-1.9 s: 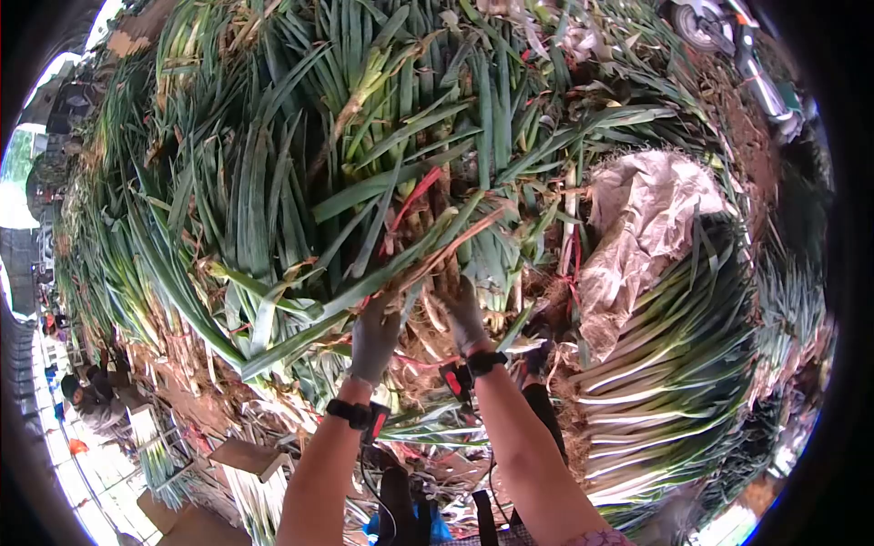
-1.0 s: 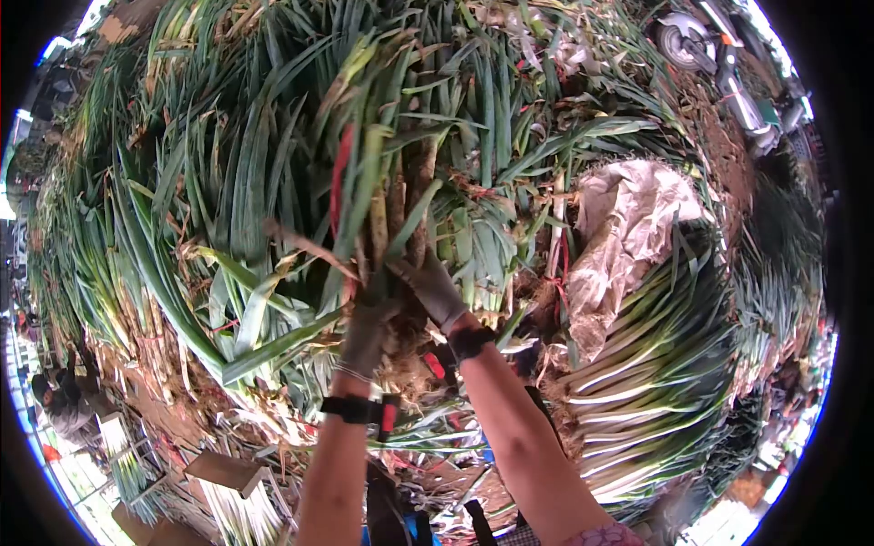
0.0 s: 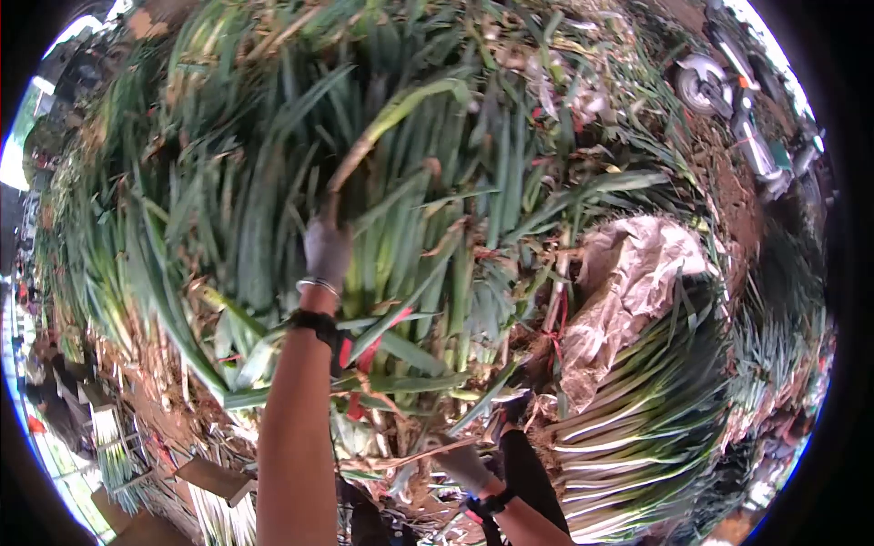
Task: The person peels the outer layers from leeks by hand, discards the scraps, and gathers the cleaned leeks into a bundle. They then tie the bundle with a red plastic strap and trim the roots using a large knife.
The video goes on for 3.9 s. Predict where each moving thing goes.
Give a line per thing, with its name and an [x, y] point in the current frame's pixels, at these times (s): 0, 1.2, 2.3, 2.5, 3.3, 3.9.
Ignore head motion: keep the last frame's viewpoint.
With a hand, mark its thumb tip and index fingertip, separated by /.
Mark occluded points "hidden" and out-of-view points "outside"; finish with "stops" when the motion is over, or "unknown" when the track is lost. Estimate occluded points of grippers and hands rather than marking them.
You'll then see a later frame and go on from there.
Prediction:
single unpeeled leek: [376, 132] hidden hidden hidden hidden [324, 188]
leek with brown roots: [561, 273] [549, 257] [630, 156] stops
beige woven sack: [625, 293] [625, 293] [634, 281] [631, 276] [602, 269] [605, 273]
bunch of red plastic straps: [554, 328] [554, 328] [591, 241] [604, 241] [592, 226] [592, 226]
right hand: [423, 457]/[424, 441] [524, 303]/[530, 290] [590, 253]/[588, 253] [593, 251]/[593, 244] [516, 306]/[525, 293] [544, 524]/[549, 512]

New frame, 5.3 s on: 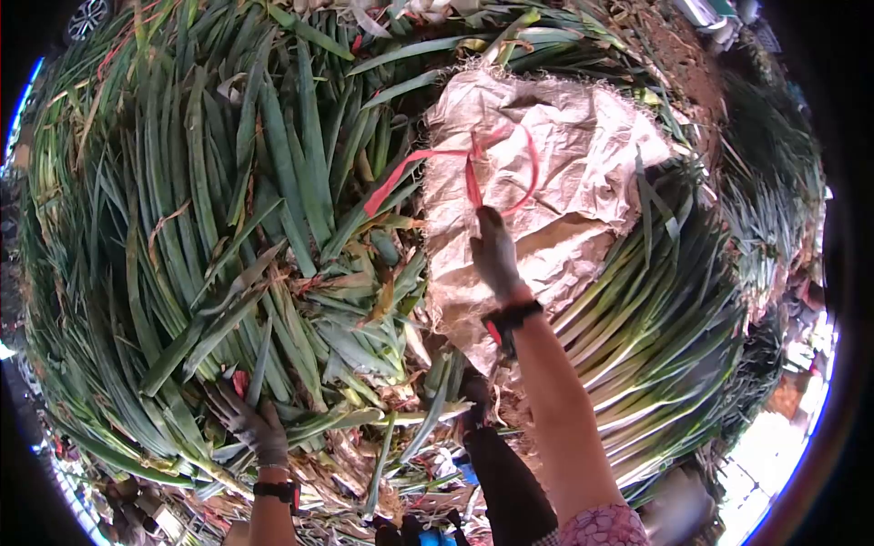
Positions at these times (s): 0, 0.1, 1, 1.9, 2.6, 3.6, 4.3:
bunch of red plastic straps: [474, 177] [475, 231] outside [434, 544] outside outside outside
left hand: [269, 395]/[216, 379] [269, 394]/[217, 378] outside outside outside outside outside
right hand: [477, 237]/[479, 207] [468, 300]/[472, 265] outside [474, 542]/[474, 541] [483, 544]/[486, 539] outside outside

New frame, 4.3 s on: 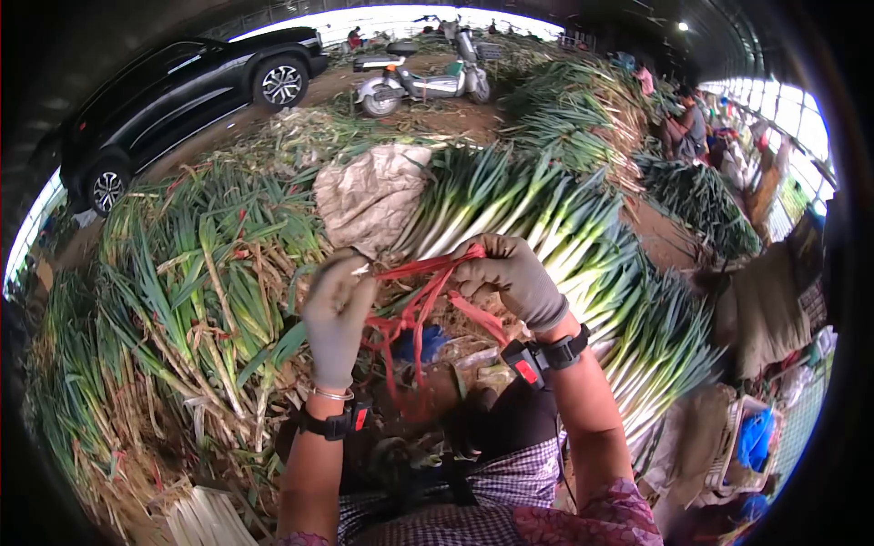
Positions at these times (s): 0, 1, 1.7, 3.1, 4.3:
bunch of red plastic straps: [417, 293] [481, 319] [511, 293] [484, 301] [465, 309]
large knife: [570, 422] [570, 422] [565, 417] [592, 207] [546, 201]
left hand: [379, 292]/[378, 270] [470, 304]/[465, 324] [504, 291]/[506, 300] [472, 324]/[478, 327] [457, 296]/[475, 302]
right hand: [460, 272]/[458, 265] [551, 333]/[548, 324] [563, 453]/[566, 462] [520, 292]/[517, 275] [533, 288]/[513, 273]

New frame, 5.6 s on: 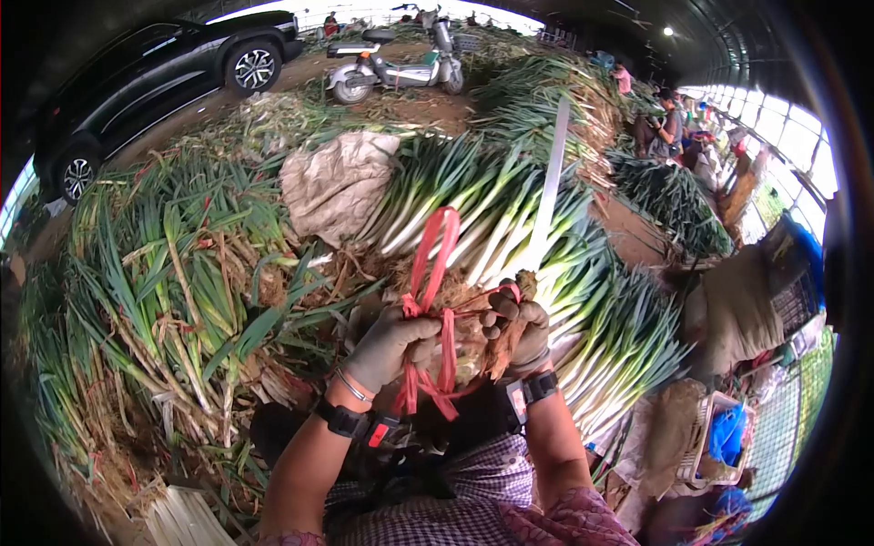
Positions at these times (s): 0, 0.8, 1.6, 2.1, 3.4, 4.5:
bunch of red plastic straps: [430, 307] [332, 258] [339, 264] [224, 291] [226, 296] [367, 309]
large knife: [546, 212] [455, 314] [403, 290] [528, 248] [562, 269] [557, 380]
left hand: [434, 323]/[431, 332] [325, 259]/[334, 273] [332, 271]/[332, 287] [217, 292]/[227, 299] [223, 316]/[223, 300] [351, 327]/[348, 326]
right hand: [518, 307]/[516, 285] [512, 433]/[497, 432] [468, 412]/[459, 408] [518, 383]/[513, 383] [547, 341]/[540, 336] outside

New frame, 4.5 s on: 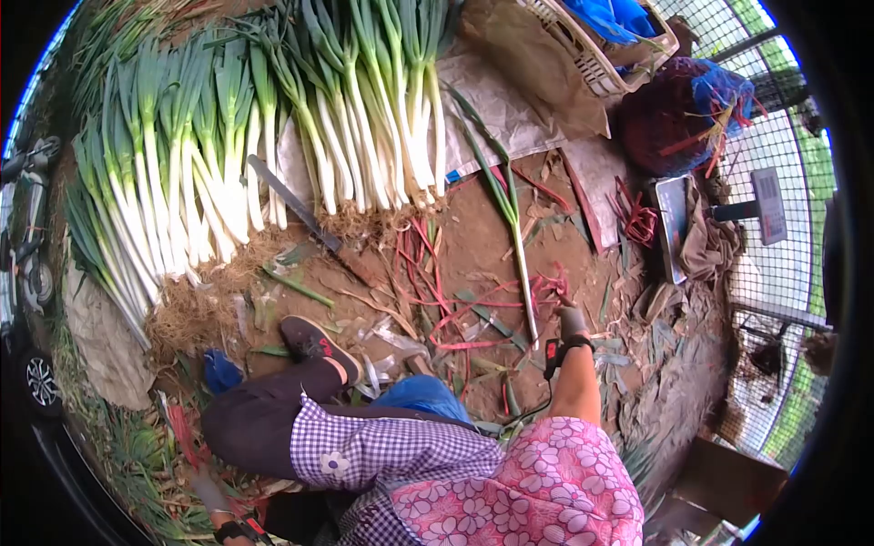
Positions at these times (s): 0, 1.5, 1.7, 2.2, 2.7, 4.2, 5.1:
bunch of red plastic straps: [184, 437] [210, 324] [224, 310] [189, 344] [139, 451] [135, 416] [108, 486]
large knife: [314, 225] [314, 225] [314, 225] [314, 225] [314, 225] [316, 213] [163, 383]
thin red plastic strap: [471, 334] [471, 334] [461, 330] [502, 362] [177, 383] hidden hidden
left hand: [200, 461]/[202, 457] [244, 341]/[252, 349] [250, 330]/[257, 330] [206, 347]/[214, 337] [184, 462]/[198, 433] [151, 421]/[161, 422] [111, 474]/[114, 473]
right hand: [553, 308]/[557, 292] [474, 317]/[479, 305] [461, 310]/[456, 308] [503, 393]/[504, 395] [225, 442]/[217, 420] [354, 273]/[372, 261] [275, 474]/[272, 451]

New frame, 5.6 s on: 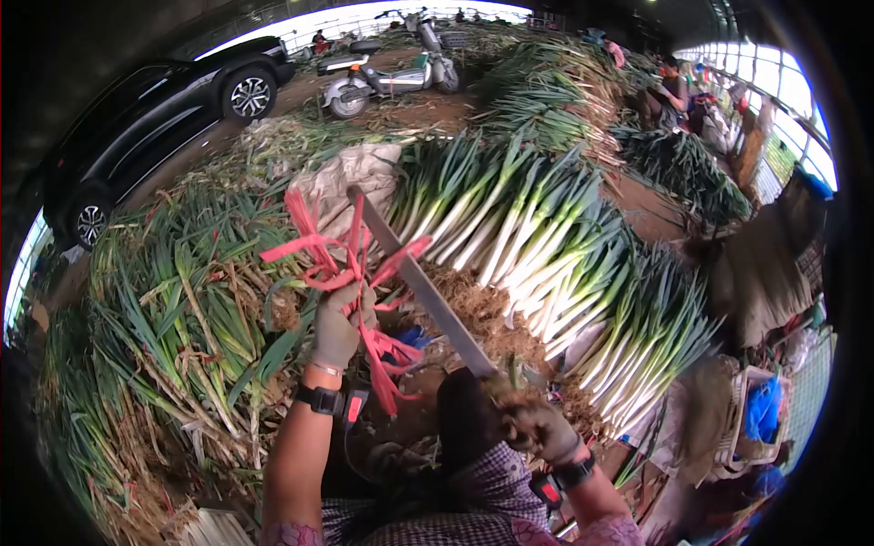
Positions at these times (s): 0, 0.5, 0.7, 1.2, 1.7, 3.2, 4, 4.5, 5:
bunch of red plastic straps: [344, 273] [318, 289] [280, 288] [576, 383] [574, 453] [574, 453] [574, 453] [574, 453] hidden
large knife: [434, 303] [495, 331] [633, 300] [600, 345] [600, 345] [600, 345] hidden hidden hidden
single peeled leek: [631, 467] [631, 467] [631, 467] [631, 467] [625, 479] [691, 303] [694, 187] hidden hidden
left hand: [352, 284]/[360, 293] [319, 304]/[325, 288] [294, 305]/[295, 307] [564, 398]/[570, 391] [555, 352]/[554, 349] [427, 368]/[434, 365] [676, 332]/[689, 309] [399, 449]/[409, 440] [277, 449]/[280, 440]
right hand: [513, 414]/[493, 413] [524, 403]/[508, 394] [622, 367]/[613, 371] [591, 376]/[583, 371] [580, 504]/[578, 514] [597, 443]/[603, 422] [723, 312]/[716, 309] [514, 283]/[505, 276] [283, 383]/[280, 377]

